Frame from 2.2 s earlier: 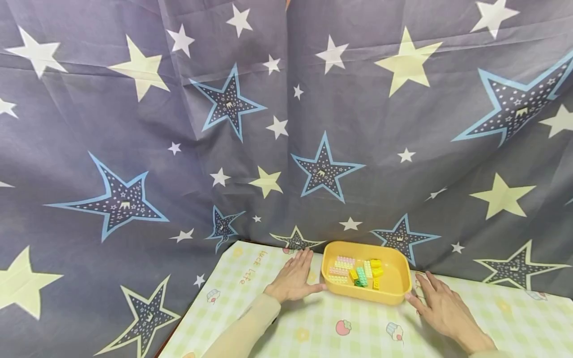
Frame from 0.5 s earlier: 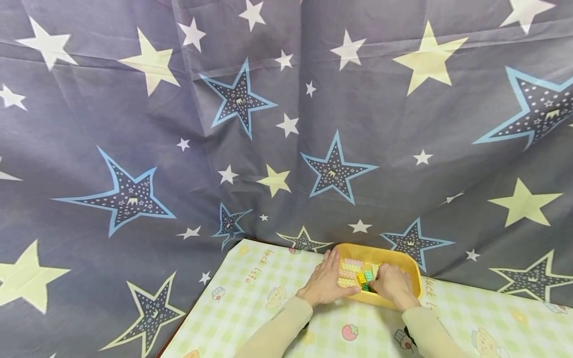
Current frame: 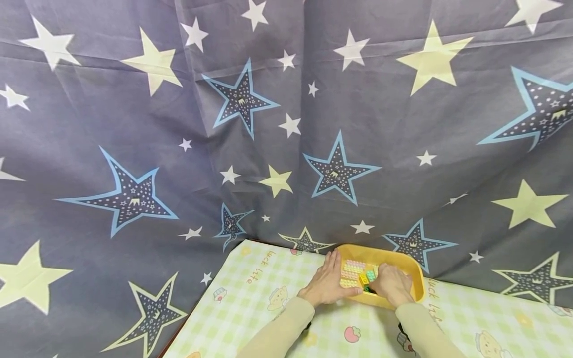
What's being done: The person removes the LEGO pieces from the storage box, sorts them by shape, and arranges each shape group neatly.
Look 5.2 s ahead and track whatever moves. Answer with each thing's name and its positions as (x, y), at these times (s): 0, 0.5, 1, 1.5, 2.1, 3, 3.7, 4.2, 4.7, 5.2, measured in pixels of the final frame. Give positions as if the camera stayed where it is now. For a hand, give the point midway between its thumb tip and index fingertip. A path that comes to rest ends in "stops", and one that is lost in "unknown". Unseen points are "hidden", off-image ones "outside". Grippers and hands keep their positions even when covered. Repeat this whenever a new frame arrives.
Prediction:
long mint green LEGO brick: (372, 276) (374, 272) (373, 273) (357, 298) (341, 313) stops
right hand: (367, 282) (367, 281) (367, 288) (354, 311) (335, 326) (370, 278) (373, 284) (374, 281) (372, 281) (367, 284)

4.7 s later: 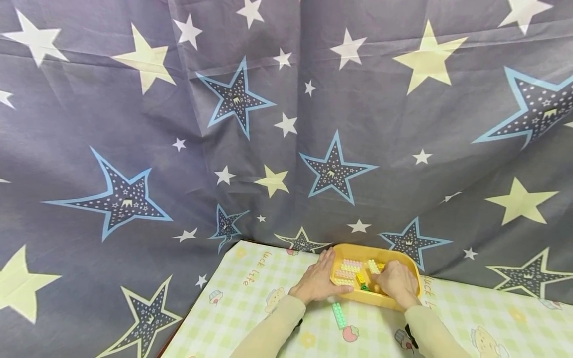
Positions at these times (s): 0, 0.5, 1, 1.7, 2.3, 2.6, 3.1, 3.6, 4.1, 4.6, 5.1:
long pale yellow LEGO brick: (373, 267) (372, 270) (369, 291) (361, 312) (360, 316) stops
right hand: (369, 279) (364, 283) (361, 304) (353, 325) (351, 331) (352, 326) (372, 277) (366, 261) (357, 262) (350, 266) (352, 268)

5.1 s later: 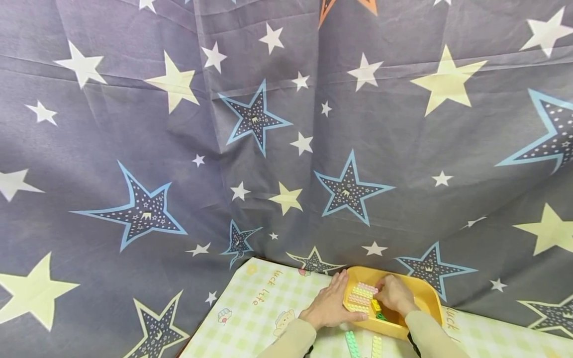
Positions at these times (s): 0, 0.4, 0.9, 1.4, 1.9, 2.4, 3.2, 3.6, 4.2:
long pink LEGO brick: (367, 288) (374, 286) (377, 287) (384, 300) (397, 327) (402, 344) (400, 351) stops
right hand: (367, 292) (372, 289) (375, 294) (381, 309) (392, 337) (398, 356) outside outside (394, 326)

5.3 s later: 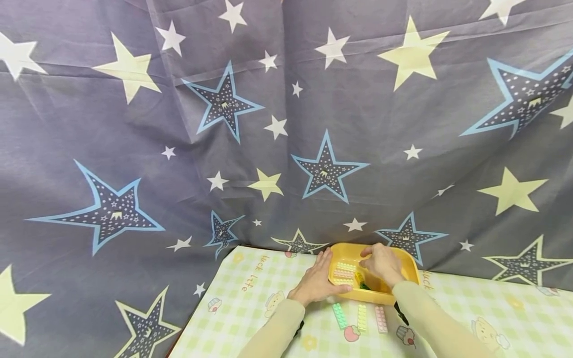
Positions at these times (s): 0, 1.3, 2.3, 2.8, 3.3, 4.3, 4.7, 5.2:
long pale yellow LEGO brick: (346, 266) (345, 266) (351, 261) (354, 263) (368, 281) (400, 318) (405, 320) (404, 320)
right hand: (353, 259) (345, 267) (350, 268) (353, 271) (364, 289) (398, 329) (403, 334) (402, 335)

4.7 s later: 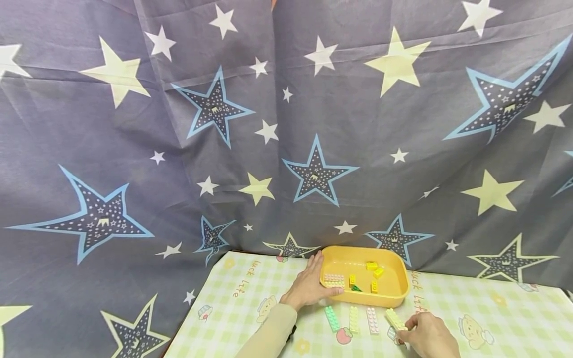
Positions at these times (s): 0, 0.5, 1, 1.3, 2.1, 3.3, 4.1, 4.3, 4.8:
right hand: (394, 334) (392, 334) (386, 328) (374, 300) (347, 274) (332, 276) stops

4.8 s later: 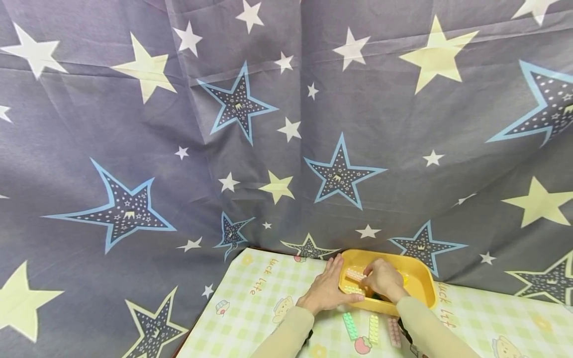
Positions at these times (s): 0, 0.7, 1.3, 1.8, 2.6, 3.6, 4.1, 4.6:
long peach pink LEGO brick: (356, 275) (368, 273) (389, 278) (410, 290) (441, 314) hidden hidden (446, 337)
right hand: (354, 279) (366, 279) (386, 284) (406, 295) (437, 322) unknown

